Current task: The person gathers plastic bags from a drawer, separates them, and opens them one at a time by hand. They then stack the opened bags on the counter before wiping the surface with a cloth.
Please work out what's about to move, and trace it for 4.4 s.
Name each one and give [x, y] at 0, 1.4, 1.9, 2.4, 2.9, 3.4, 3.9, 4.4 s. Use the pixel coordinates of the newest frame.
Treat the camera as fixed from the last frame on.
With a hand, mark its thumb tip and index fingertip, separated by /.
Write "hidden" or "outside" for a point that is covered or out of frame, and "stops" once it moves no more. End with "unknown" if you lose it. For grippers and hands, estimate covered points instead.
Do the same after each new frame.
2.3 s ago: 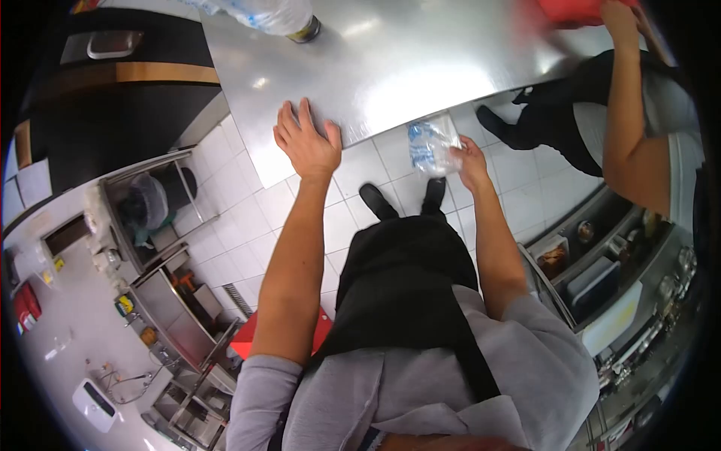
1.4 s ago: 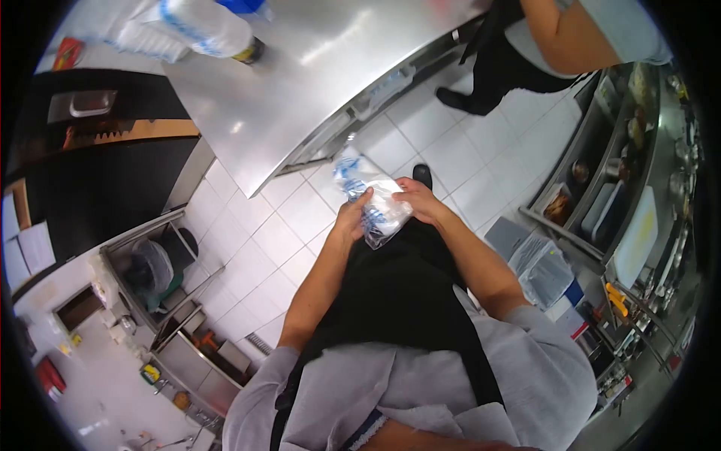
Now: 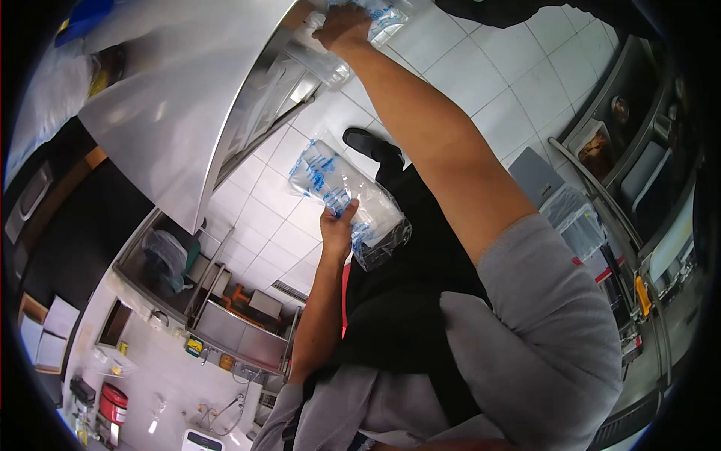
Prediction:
bunch of clear blue-printed bag packets: [350, 203] [370, 123] [352, 171] [346, 173] [345, 173] [335, 156] [347, 184] [343, 195]
left hand: [356, 201]/[353, 196] [369, 124]/[373, 118] [351, 175]/[344, 166] [343, 174]/[335, 165] [343, 176]/[336, 168] [342, 150]/[337, 143] [343, 183]/[339, 175] [342, 194]/[338, 185]
right hand: [323, 27]/[339, 13] [401, 139]/[404, 117] [360, 11]/outside [328, 42]/[338, 22] [331, 20]/[339, 13] [342, 149]/[337, 130] [336, 21]/[351, 12] [346, 3]/outside

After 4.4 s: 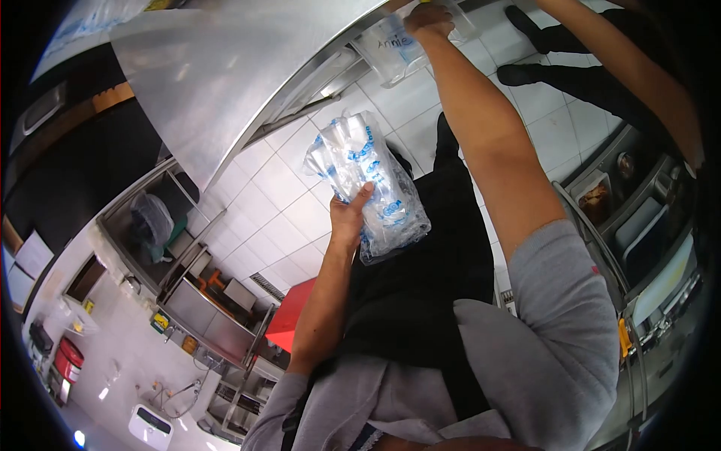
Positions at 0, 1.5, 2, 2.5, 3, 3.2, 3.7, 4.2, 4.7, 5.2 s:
bunch of clear blue-printed bag packets: [370, 186] [377, 192] [379, 199] [364, 204] [389, 180] [415, 140] [444, 69] [411, 42] [427, 23] hidden
folded white stack of plastic bags with blue stripe: [412, 34] [463, 165] [458, 225] [444, 240] [465, 224] [482, 214] [500, 181] [442, 115] [418, 106] [402, 99]
clear wrapper with blue print: hidden [464, 156] [461, 209] [439, 205] [469, 207] [486, 202] [499, 176] [441, 116] [417, 108] [410, 98]
clear plastic bin with yellow label: hidden hidden hidden [412, 34] [412, 34] [412, 34] [412, 34] [412, 34] [430, 28] hidden
left hand: [370, 184]/[365, 176] [378, 187]/[371, 174] [391, 210]/[388, 189] [336, 200]/[370, 181] [392, 179]/[389, 162] [420, 142]/[414, 126] [428, 54]/[425, 55] [373, 12]/[378, 19] [399, 34]/[395, 35] [350, 140]/[340, 119]
right hand: [406, 11]/[424, 9] [497, 170]/[482, 147] [475, 181]/[458, 170] [444, 181]/[434, 175] [463, 168]/[450, 159] [482, 158]/[466, 157] [506, 135]/[492, 138] [441, 66]/[432, 80] [409, 65]/[418, 69] [411, 31]/[398, 43]

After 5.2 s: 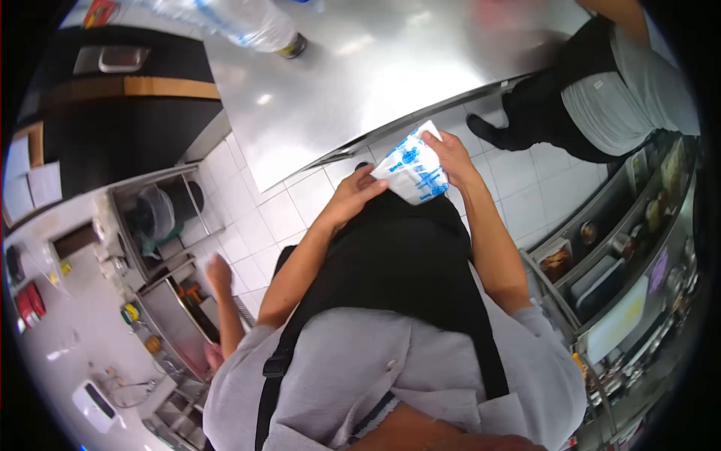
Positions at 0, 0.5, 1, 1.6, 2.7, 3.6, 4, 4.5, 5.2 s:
folded white stack of plastic bags with blue stripe: [413, 167] [332, 103] [304, 84] [322, 87] [303, 83] [303, 84] [304, 83] [283, 95] [283, 124]
clear wrapper with blue print: [416, 167] [339, 103] [318, 76] [335, 77] [318, 71] [316, 76] [314, 79] [293, 92] [292, 124]
left hand: [384, 182]/[375, 171] [299, 118]/[308, 105] [290, 108]/[290, 99] [305, 96]/[307, 107] [286, 96]/[292, 99] [282, 96]/[288, 98] [284, 92]/[292, 91] [256, 101]/[264, 99] [252, 122]/[257, 124]
right hand: [423, 134]/[415, 137] [365, 87]/[365, 82] [360, 41]/[364, 41] [369, 46]/[380, 39] [364, 50]/[365, 52] [340, 65]/[335, 60] [326, 77]/[335, 69] [298, 93]/[306, 85] [293, 121]/[297, 112]

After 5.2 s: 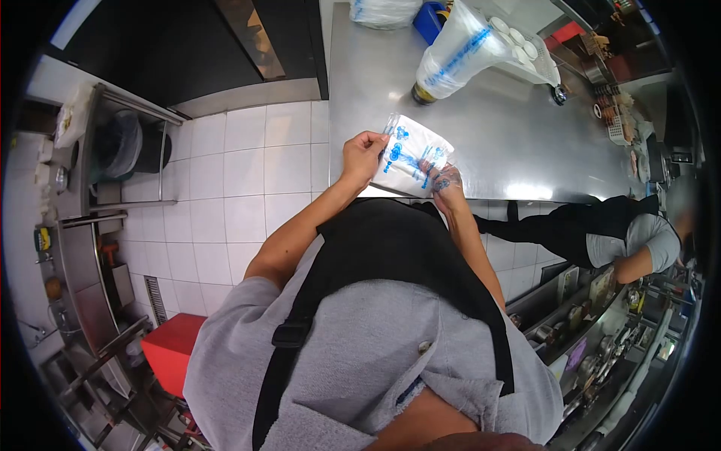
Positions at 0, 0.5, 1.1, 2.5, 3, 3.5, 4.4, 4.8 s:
folded white stack of plastic bags with blue stripe: [411, 157] [492, 179] [545, 168] [493, 137] [490, 139] [490, 139] [498, 141] [498, 141]
clear wrapper with blue print: [418, 161] [454, 151] [501, 152] [494, 140] stops
left hand: [385, 135]/[386, 139] [394, 125]/[393, 130] [440, 145]/[430, 118] [426, 134]/[420, 124] [433, 154]/[436, 136] [432, 153]/[430, 148] [438, 146]/[437, 143] [453, 135]/[448, 130]
right hand: [423, 161]/[421, 154] [488, 181]/[489, 174] [535, 170]/[534, 165] [457, 166]/[458, 149] [461, 155]/[462, 148] [457, 165]/[458, 154] [465, 149]/[464, 149] [468, 138]/[469, 138]

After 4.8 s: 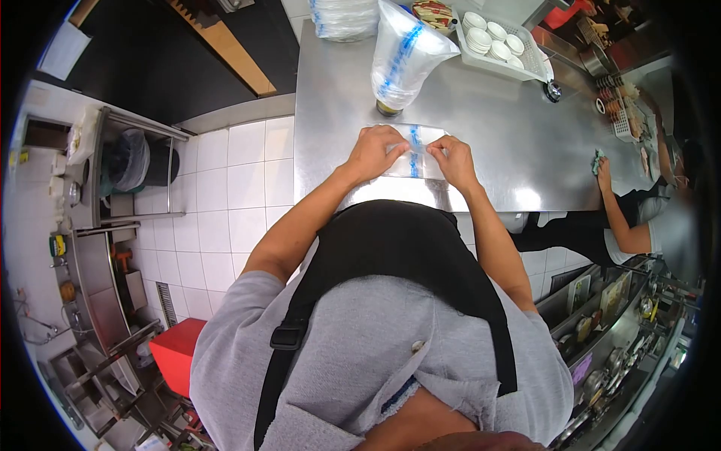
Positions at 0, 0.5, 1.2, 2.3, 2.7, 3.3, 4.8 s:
single clear plastic bag: [416, 148] [416, 144] [422, 143] [453, 106] [449, 103] [397, 85] [392, 62]
left hand: [408, 147]/[404, 143] [409, 142]/[404, 125] [415, 167]/[413, 162] [429, 137]/[431, 113] [438, 99]/[430, 93] [382, 10]/[390, 19] [386, 96]/[376, 69]
right hand: [430, 148]/[433, 149] [434, 139]/[437, 140] [444, 122]/[444, 124] [486, 74]/[486, 73] [479, 97]/[473, 81] [470, 47]/[458, 52] [383, 104]/[402, 64]

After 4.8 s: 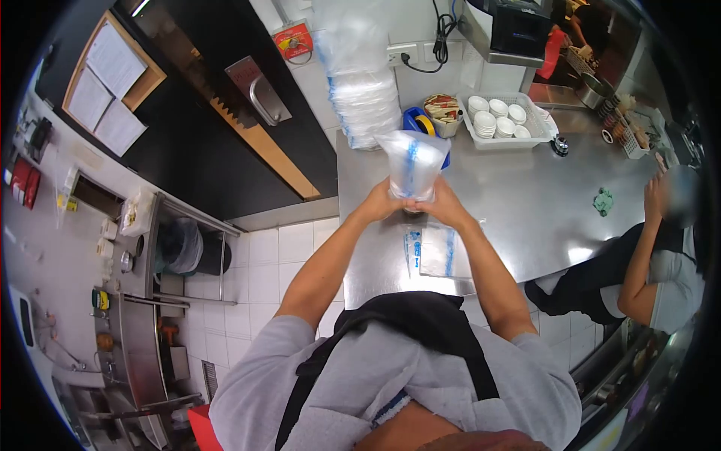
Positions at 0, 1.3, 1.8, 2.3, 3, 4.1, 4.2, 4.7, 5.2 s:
single clear plastic bag: hidden hidden [450, 248] [459, 248] [456, 245] [464, 205] [456, 202] [440, 210] [428, 214]
left hand: [413, 201]/[402, 176] [431, 251]/[429, 242] [440, 270]/[443, 258] [443, 255]/[445, 247] [443, 234]/[438, 235] [446, 183]/[445, 188] [441, 176]/[441, 185] [412, 184]/[408, 190] [417, 189]/[406, 194]
right hand: [410, 209]/[421, 169] [466, 248]/[468, 238] [464, 258]/[467, 247] [475, 252]/[475, 251] [471, 239]/[476, 241] [482, 172]/[480, 178] [478, 169]/[476, 179] [473, 171]/[463, 182] [437, 213]/[439, 199]

